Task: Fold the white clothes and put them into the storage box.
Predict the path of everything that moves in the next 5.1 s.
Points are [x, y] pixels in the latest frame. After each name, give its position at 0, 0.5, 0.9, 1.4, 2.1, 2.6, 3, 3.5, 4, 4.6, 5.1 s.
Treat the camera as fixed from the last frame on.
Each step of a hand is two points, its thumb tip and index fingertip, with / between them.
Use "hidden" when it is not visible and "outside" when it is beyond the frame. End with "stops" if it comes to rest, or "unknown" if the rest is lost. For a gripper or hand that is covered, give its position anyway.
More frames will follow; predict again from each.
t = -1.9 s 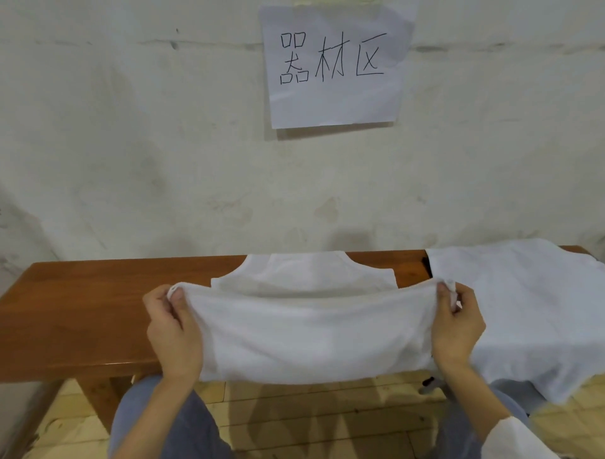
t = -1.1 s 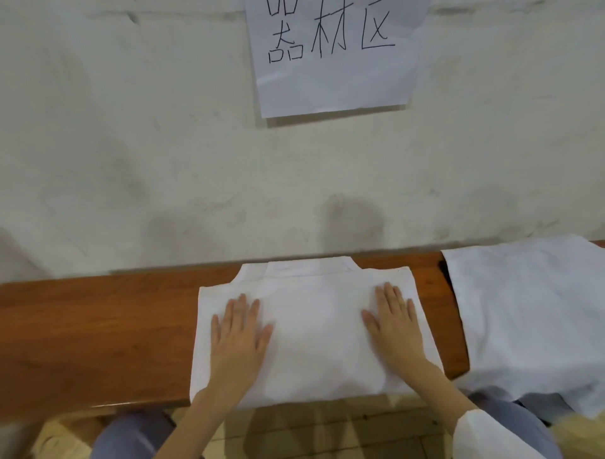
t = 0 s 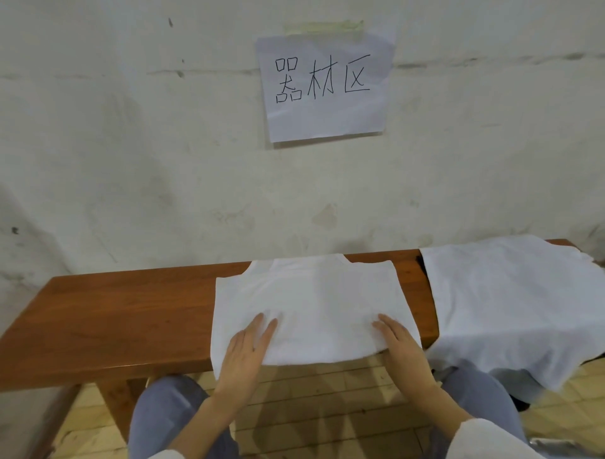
white tank top: [312, 310] [308, 302] [321, 315] [316, 325] [309, 302] [310, 313] [314, 320] [317, 310] [315, 316] [316, 327] [313, 231]
left hand: [254, 386]/[270, 327] [228, 326]/[241, 329] [207, 310]/[221, 309] [201, 304]/[218, 305] [295, 277]/[291, 274] [301, 310]/[286, 291] [327, 302]/[340, 287] [316, 313]/[307, 303] [313, 347]/[299, 301] [309, 339]/[306, 337] [286, 208]/[288, 213]
right hand: [379, 362]/[372, 327] [404, 308]/[402, 300] [452, 292]/[448, 280] [436, 280]/[434, 265] [319, 272]/[341, 256] [320, 291]/[326, 265] [335, 294]/[368, 286] [319, 304]/[322, 276] [321, 344]/[331, 295] [343, 336]/[330, 324] [362, 204]/[340, 196]

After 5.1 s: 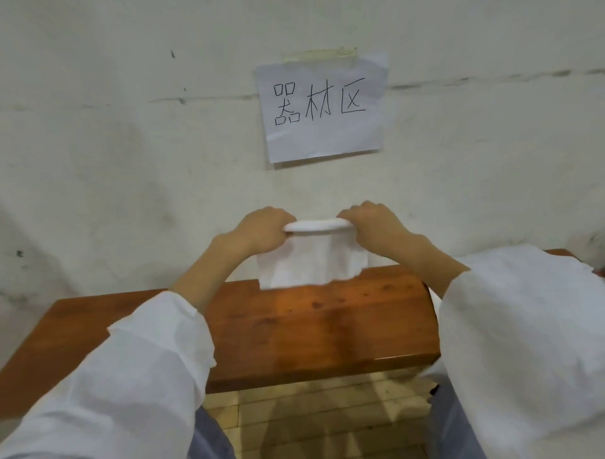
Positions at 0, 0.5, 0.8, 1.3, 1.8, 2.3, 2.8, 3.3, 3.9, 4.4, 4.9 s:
white tank top: [314, 252] [318, 319] [319, 321] [306, 321] [314, 316] [320, 322] [323, 324] [510, 388] outside outside outside
left hand: [287, 230]/[290, 235] [285, 366]/[291, 329] [281, 329]/[286, 321] [258, 292]/[260, 298] [307, 313]/[295, 300] [279, 325]/[266, 334] [289, 340]/[275, 332] [422, 362]/[438, 346] outside outside outside
right hand: [362, 224]/[340, 216] [355, 354]/[342, 318] [353, 316]/[344, 314] [325, 286]/[331, 269] [323, 302]/[338, 280] [369, 313]/[374, 313] [368, 318]/[378, 314] [551, 390]/[529, 368] outside outside outside

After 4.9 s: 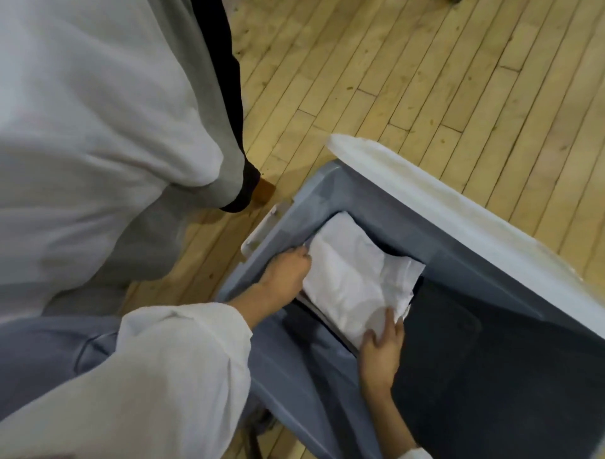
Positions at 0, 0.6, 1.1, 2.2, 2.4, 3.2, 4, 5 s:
white tank top: [357, 277] [345, 281] [351, 285] [177, 332] [177, 332] hidden hidden hidden
white tank top: [85, 142] [85, 142] [85, 142] [14, 103] outside outside outside outside
left hand: [292, 267]/[303, 262] [324, 300]/[310, 255] [331, 288]/[317, 251] outside outside outside outside outside
right hand: [372, 331]/[390, 306] [362, 279]/[384, 257] [378, 269]/[399, 259] outside outside outside outside outside

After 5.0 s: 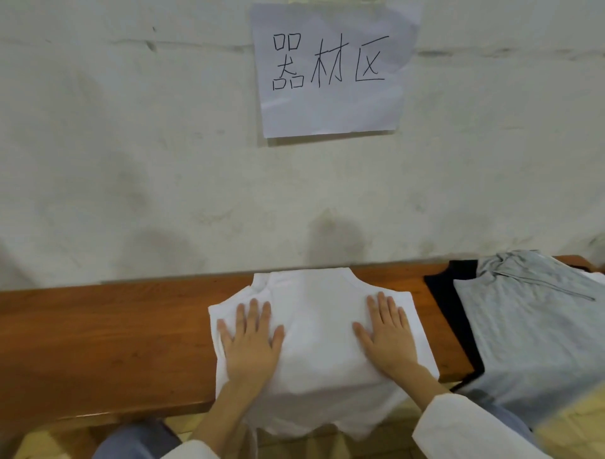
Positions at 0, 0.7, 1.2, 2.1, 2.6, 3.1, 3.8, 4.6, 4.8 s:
white tank top: [320, 345] [317, 347] [314, 347] [314, 342] [314, 342] [309, 343] [322, 382] [326, 362] [328, 370]
left hand: [280, 322]/[265, 309] [230, 415]/[232, 377] [263, 346]/[246, 312] [293, 420]/[293, 423] [225, 441]/[228, 427] [238, 442]/[242, 442] [241, 450]/[232, 445] [186, 347]/[190, 353] [188, 352]/[195, 360]
right hand: [358, 321]/[372, 292] [329, 357]/[339, 314] [360, 337]/[384, 310] [360, 398]/[361, 399] [402, 402]/[399, 398] [389, 420]/[388, 408] [432, 449]/[432, 449] [464, 334]/[460, 335] [468, 328]/[466, 325]

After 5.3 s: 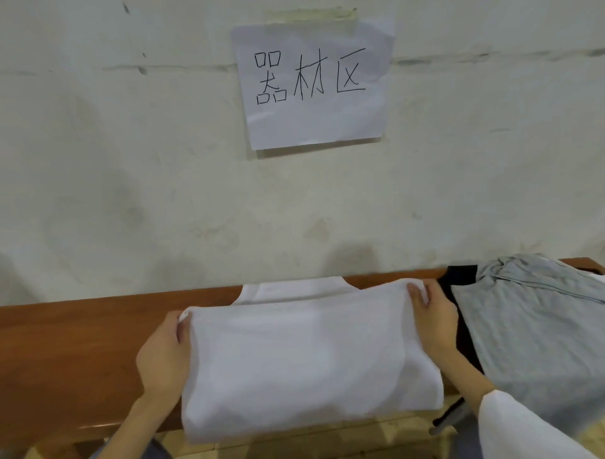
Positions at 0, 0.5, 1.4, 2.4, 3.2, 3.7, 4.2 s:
white tank top: [307, 358] [307, 355] [310, 358] [309, 364] [295, 372] [307, 398] [303, 336]
left hand: [185, 322]/[188, 332] [264, 336]/[248, 318] [227, 456]/[249, 384] [183, 443]/[181, 438] [126, 381]/[124, 395] [114, 395]/[113, 427] [202, 290]/[215, 289]
right hand: [414, 287]/[414, 293] [355, 322]/[366, 299] [407, 422]/[388, 369] [425, 404]/[421, 404] [493, 357]/[482, 356] [517, 363]/[507, 373] [372, 269]/[374, 269]

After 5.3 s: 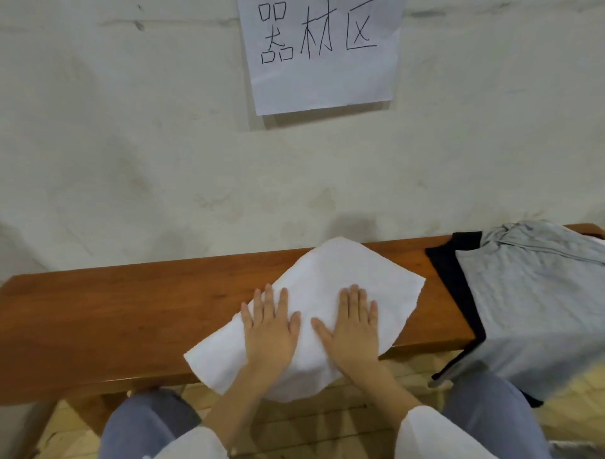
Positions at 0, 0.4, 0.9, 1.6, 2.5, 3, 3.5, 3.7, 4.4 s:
white tank top: [314, 317] [319, 315] [318, 321] [324, 353] [320, 305] [317, 307] [316, 295] [315, 300] [319, 300]
left hand: [300, 307]/[285, 288] [309, 313]/[298, 296] [307, 368]/[299, 305] [299, 331]/[269, 336] [280, 351]/[296, 318] [261, 270]/[258, 267] [258, 258]/[259, 258] [262, 266]/[254, 252] [257, 296]/[245, 297]
right hand: [316, 313]/[344, 283] [329, 316]/[340, 274] [339, 362]/[342, 297] [369, 317]/[372, 328] [386, 344]/[373, 312] [352, 262]/[357, 254] [360, 239]/[365, 239] [352, 247]/[356, 242] [360, 288]/[374, 273]

